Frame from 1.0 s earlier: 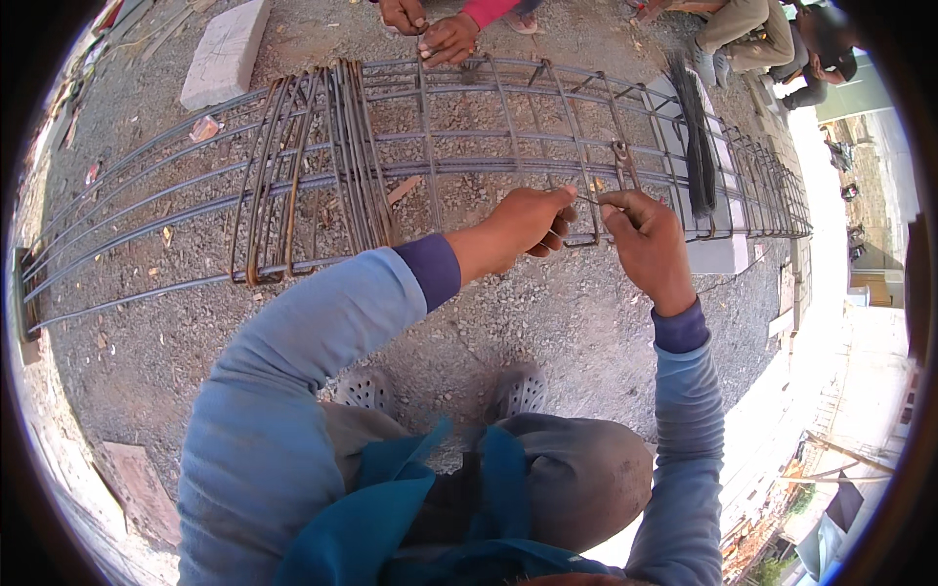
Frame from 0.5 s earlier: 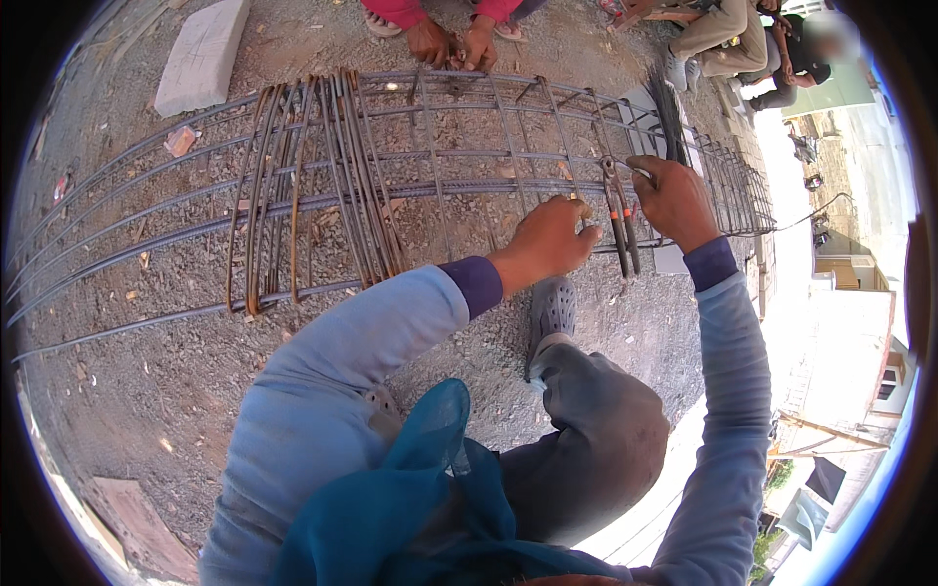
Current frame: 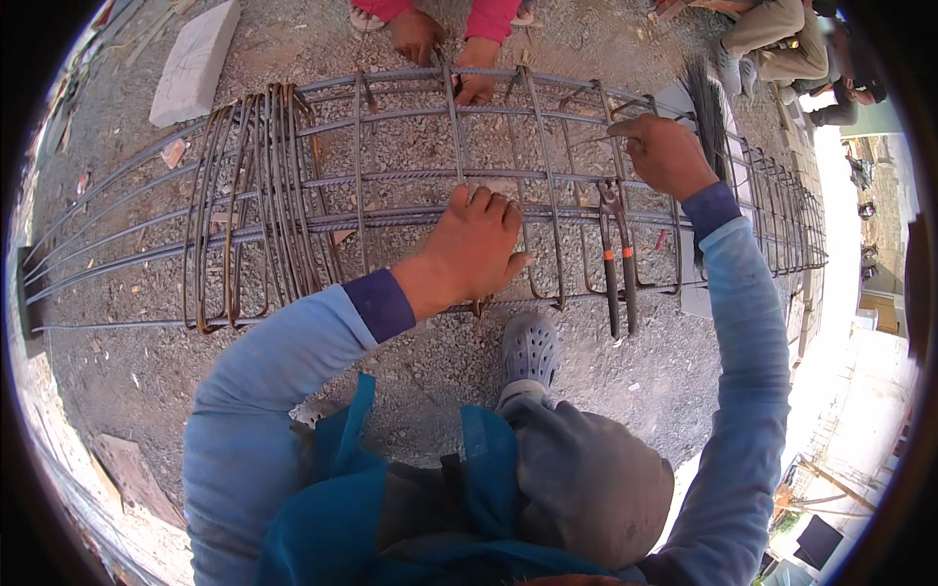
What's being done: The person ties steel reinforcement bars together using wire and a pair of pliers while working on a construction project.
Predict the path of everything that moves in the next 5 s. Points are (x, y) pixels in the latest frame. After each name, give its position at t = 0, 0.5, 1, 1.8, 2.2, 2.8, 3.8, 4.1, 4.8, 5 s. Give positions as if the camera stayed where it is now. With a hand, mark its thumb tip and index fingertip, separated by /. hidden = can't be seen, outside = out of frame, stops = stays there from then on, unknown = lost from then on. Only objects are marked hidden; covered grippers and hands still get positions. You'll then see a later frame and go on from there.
piece of thin tie wire: (607, 138) (569, 160) (562, 176) (544, 166) (552, 176) (541, 178) (546, 180) (549, 183) (551, 175) (580, 181)
left hand: (522, 258)/(512, 214) (536, 246)/(525, 212) (549, 222)/(566, 211) (543, 198)/(545, 189) (534, 166)/(528, 163) (530, 159)/(517, 157) (536, 185)/(523, 179) (546, 129)/(548, 176) (479, 73)/(507, 81) (546, 139)/(558, 168)
right hand: (635, 141)/(619, 130) (584, 160)/(572, 164) (570, 171)/(564, 172) (549, 160)/(547, 159) (570, 185)/(567, 184) (564, 200)/(563, 197) (560, 191)/(562, 189) (566, 208)/(561, 204) (590, 213)/(597, 217) (641, 200)/(649, 205)

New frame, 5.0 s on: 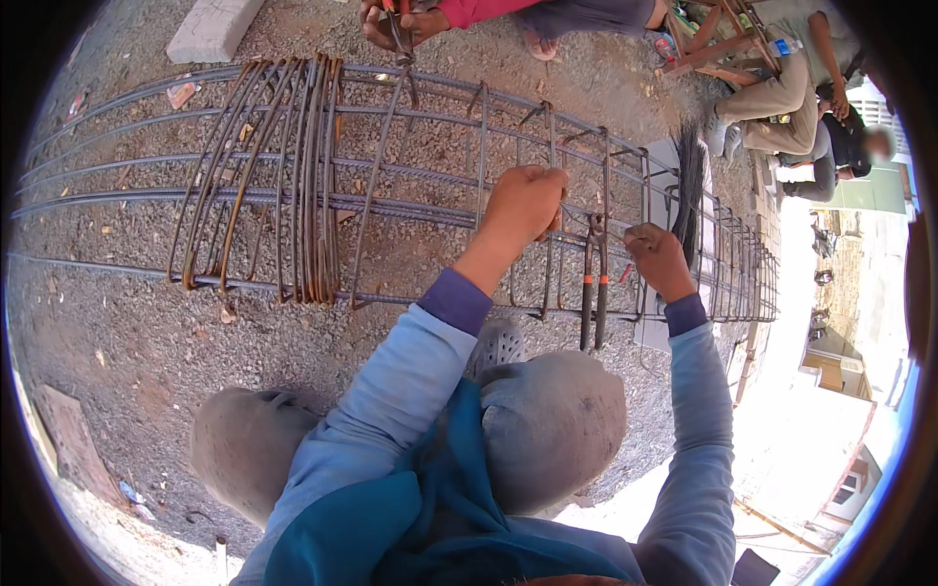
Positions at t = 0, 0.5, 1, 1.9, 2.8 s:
pliers with black and orange handles: (595, 278) (614, 273) (618, 220) (621, 218) (618, 198)
piece of thin tie wire: (577, 209) (569, 215) (563, 202) (564, 202) (556, 200)
left hand: (564, 170)/(565, 196) (587, 222)/(582, 241) (591, 191)/(603, 205) (591, 192)/(620, 206) (599, 180)/(620, 196)
right hand: (624, 235)/(627, 241) (613, 297)/(623, 276) (648, 230)/(627, 203) (654, 250)/(667, 238) (666, 199)/(653, 162)

